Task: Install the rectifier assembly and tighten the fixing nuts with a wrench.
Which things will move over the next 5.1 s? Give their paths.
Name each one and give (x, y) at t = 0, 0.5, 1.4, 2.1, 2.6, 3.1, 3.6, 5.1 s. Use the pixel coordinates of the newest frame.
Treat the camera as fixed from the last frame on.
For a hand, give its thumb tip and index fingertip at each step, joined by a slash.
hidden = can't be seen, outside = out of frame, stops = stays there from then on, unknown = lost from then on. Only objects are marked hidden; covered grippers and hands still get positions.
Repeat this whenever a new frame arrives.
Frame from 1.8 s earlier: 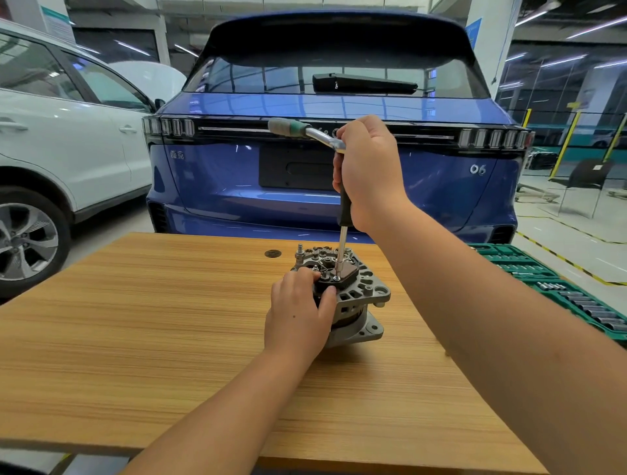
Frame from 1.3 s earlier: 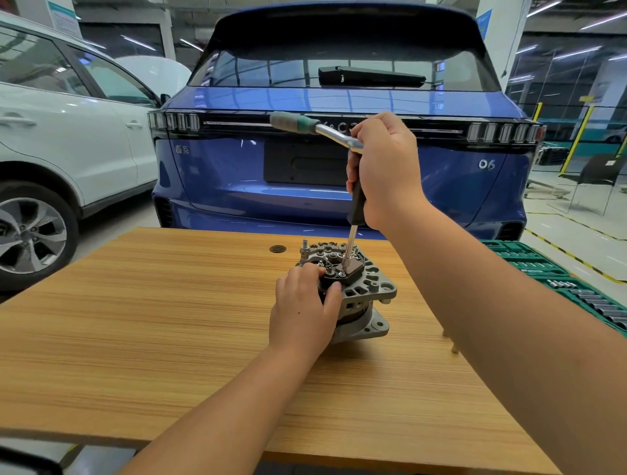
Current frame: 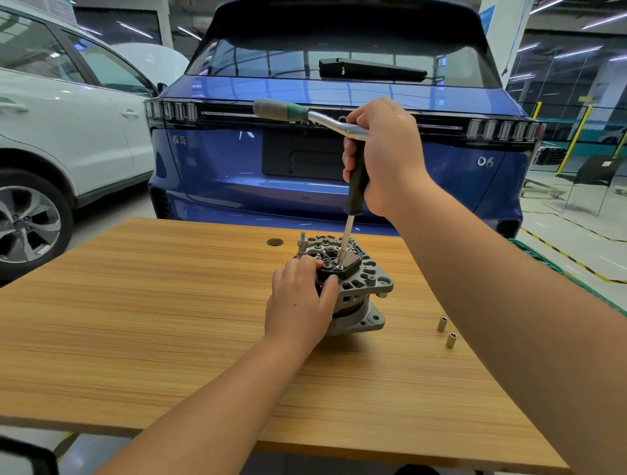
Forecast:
ratchet wrench with black-handled socket driver: (349, 130) (358, 129) (367, 149) (353, 151) (354, 153) (334, 121) (377, 133) (350, 157)
left hand: (331, 272)/(321, 265) (332, 272)/(320, 266) (352, 249)/(347, 250) (342, 237)/(356, 257) (340, 238)/(355, 259) (353, 232)/(357, 259) (348, 235)/(360, 252) (352, 244)/(362, 257)
right hand: (359, 130)/(348, 127) (367, 130)/(355, 128) (363, 129)/(359, 129) (360, 126)/(342, 129) (346, 149)/(332, 124) (342, 123)/(348, 121) (350, 143)/(352, 127) (354, 144)/(325, 131)

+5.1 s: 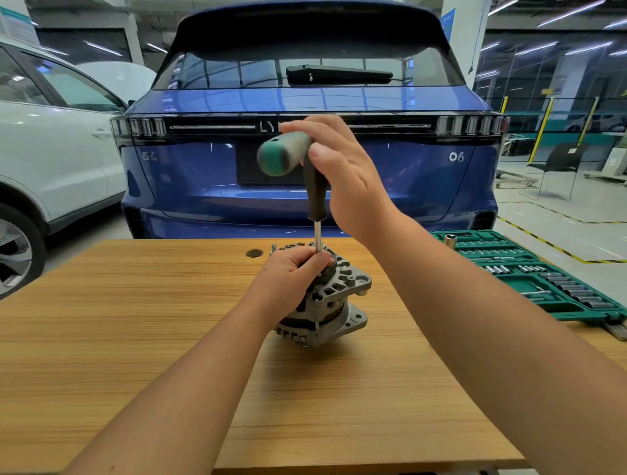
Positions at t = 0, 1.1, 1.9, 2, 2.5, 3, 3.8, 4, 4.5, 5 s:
ratchet wrench with black-handled socket driver: (309, 162) (353, 138) (327, 169) (326, 165) (327, 155) (318, 173) (326, 182) (324, 187) (322, 197) (290, 134)
right hand: (311, 148)/(281, 136) (323, 129)/(311, 119) (299, 130)/(309, 143) (297, 134)/(304, 151) (297, 131)/(294, 137) (290, 130)/(297, 152) (275, 115)/(310, 128) (285, 114)/(313, 125) (258, 127)/(305, 155) (270, 136)/(307, 149)

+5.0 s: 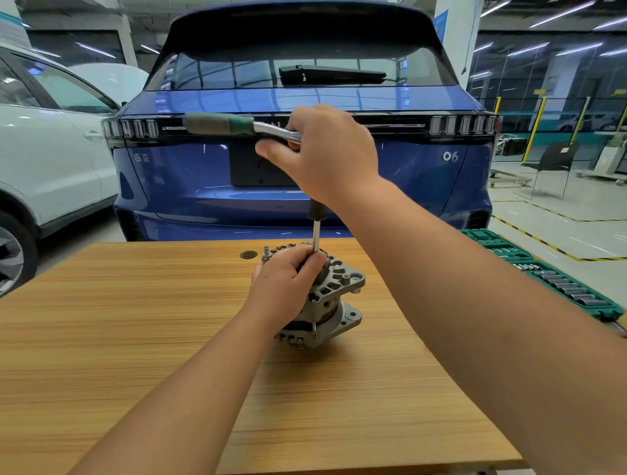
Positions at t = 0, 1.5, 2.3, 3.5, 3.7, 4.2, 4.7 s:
ratchet wrench with black-handled socket driver: (279, 133) (313, 144) (316, 136) (323, 141) (322, 143) (339, 139) (320, 141)
right hand: (260, 135)/(297, 148) (332, 142)/(307, 119) (298, 153)/(304, 128) (319, 151)/(314, 123) (335, 147)/(312, 121) (318, 148)/(330, 114) (325, 135)/(319, 140)

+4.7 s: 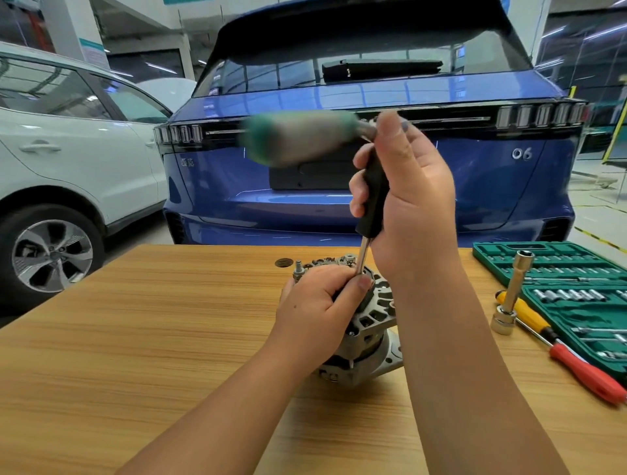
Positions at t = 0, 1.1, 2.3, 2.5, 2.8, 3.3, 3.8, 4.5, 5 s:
ratchet wrench with black-handled socket driver: (367, 132) (385, 138) (403, 131) (375, 133) (360, 133) (398, 133) (388, 131) (406, 131) (400, 130)
right hand: (375, 122)/(367, 131) (426, 123)/(357, 111) (375, 133)/(374, 146) (349, 153)/(349, 128) (359, 150)/(358, 103) (365, 130)/(366, 152) (348, 154)/(367, 120) (372, 131)/(372, 144) (369, 143)/(388, 96)

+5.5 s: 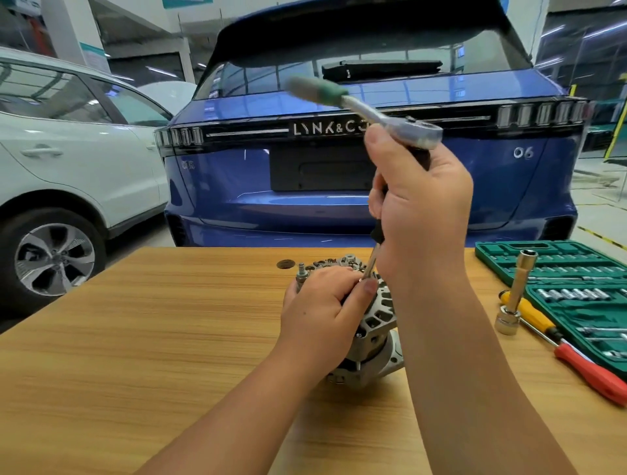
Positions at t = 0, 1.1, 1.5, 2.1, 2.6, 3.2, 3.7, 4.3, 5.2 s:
ratchet wrench with black-handled socket driver: (407, 131) (410, 132) (394, 137) (422, 134) (404, 137) (405, 133) (400, 138) (414, 134) (412, 134)
right hand: (376, 129)/(375, 144) (377, 140)/(372, 129) (387, 148)/(375, 104) (384, 139)/(382, 126) (397, 142)/(383, 101) (387, 145)/(367, 139) (389, 151)/(372, 97) (372, 146)/(382, 112) (368, 149)/(365, 127)

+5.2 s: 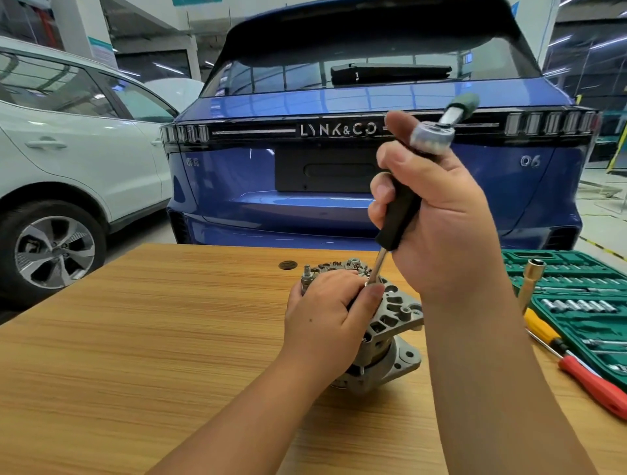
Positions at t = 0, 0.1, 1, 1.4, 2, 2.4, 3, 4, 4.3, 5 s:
ratchet wrench with black-handled socket driver: (429, 139) (426, 139) (435, 139) (424, 143) (414, 138) (422, 146) (435, 139) (423, 139) (419, 141) (432, 139)
right hand: (383, 153)/(381, 130) (374, 156)/(387, 118) (388, 144)/(394, 115) (413, 156)/(415, 99) (369, 152)/(387, 111) (415, 137)/(404, 103) (391, 144)/(407, 100) (382, 147)/(403, 94) (435, 150)/(396, 106) (389, 144)/(406, 100)

